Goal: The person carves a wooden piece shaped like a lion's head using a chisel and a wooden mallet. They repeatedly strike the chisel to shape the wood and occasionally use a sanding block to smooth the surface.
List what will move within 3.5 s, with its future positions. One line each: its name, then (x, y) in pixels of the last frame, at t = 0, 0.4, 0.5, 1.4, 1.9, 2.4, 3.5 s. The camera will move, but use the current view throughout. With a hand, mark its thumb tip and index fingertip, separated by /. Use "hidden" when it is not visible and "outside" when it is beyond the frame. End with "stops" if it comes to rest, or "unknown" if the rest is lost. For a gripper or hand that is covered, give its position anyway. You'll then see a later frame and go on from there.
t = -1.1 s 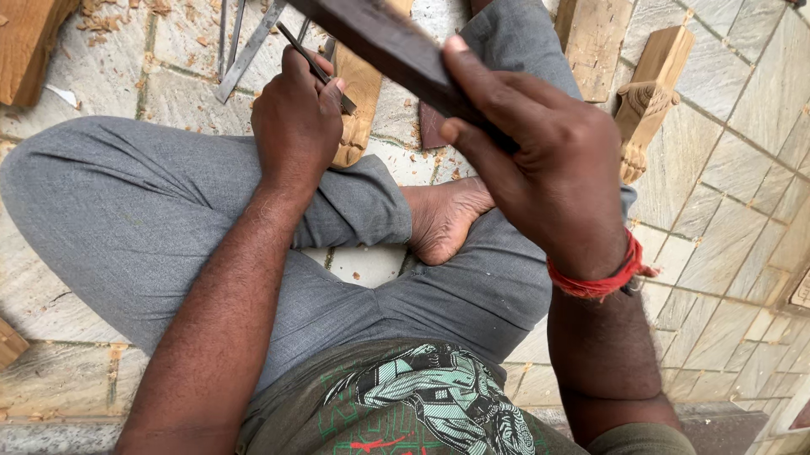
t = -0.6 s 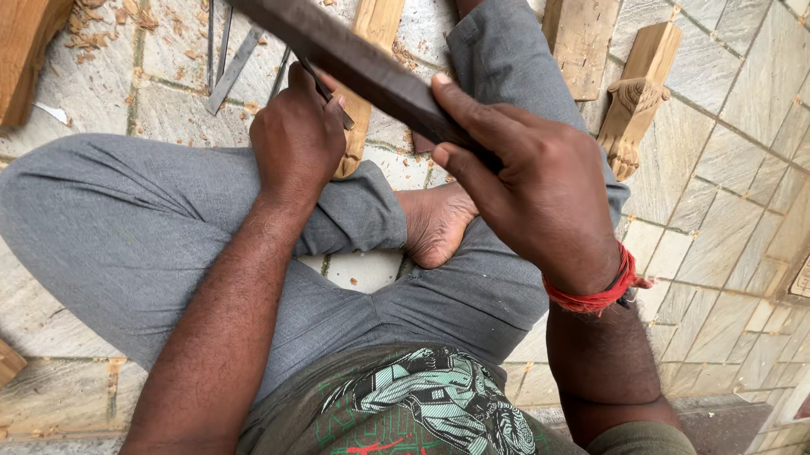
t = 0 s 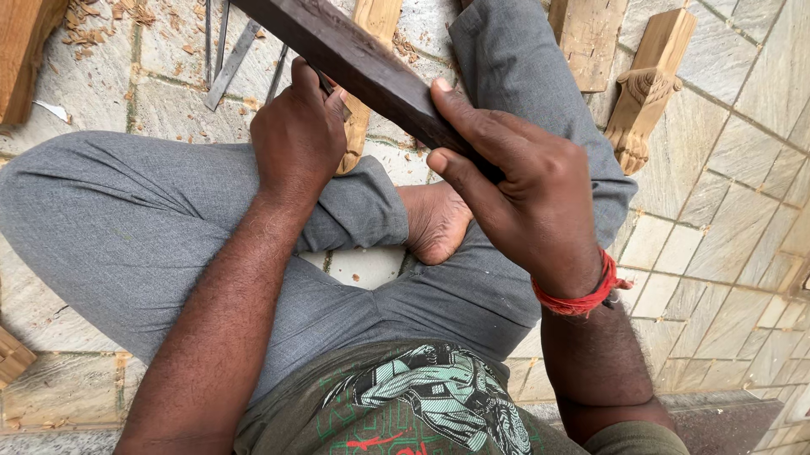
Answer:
dark wooden mallet: (373, 76) (368, 80) (377, 73) (423, 64) (453, 74) (396, 59) (378, 69)
thin metal chisel: (327, 86) (334, 93) (322, 82) (276, 53) (309, 51) (326, 64) (328, 87)
carved wooden leg piece: (361, 101) (361, 101) (361, 101) (361, 101) (361, 101) (366, 71) (402, 54)
left hand: (335, 92)/(307, 71) (340, 99)/(314, 69) (342, 101)/(315, 74) (318, 70)/(300, 54) (329, 79)/(321, 62) (337, 85)/(324, 65) (345, 98)/(327, 84)
right hand: (428, 159)/(437, 97) (432, 161)/(437, 94) (433, 159)/(443, 88) (488, 170)/(494, 119) (483, 171)/(501, 124) (447, 149)/(463, 88) (463, 167)/(475, 98)

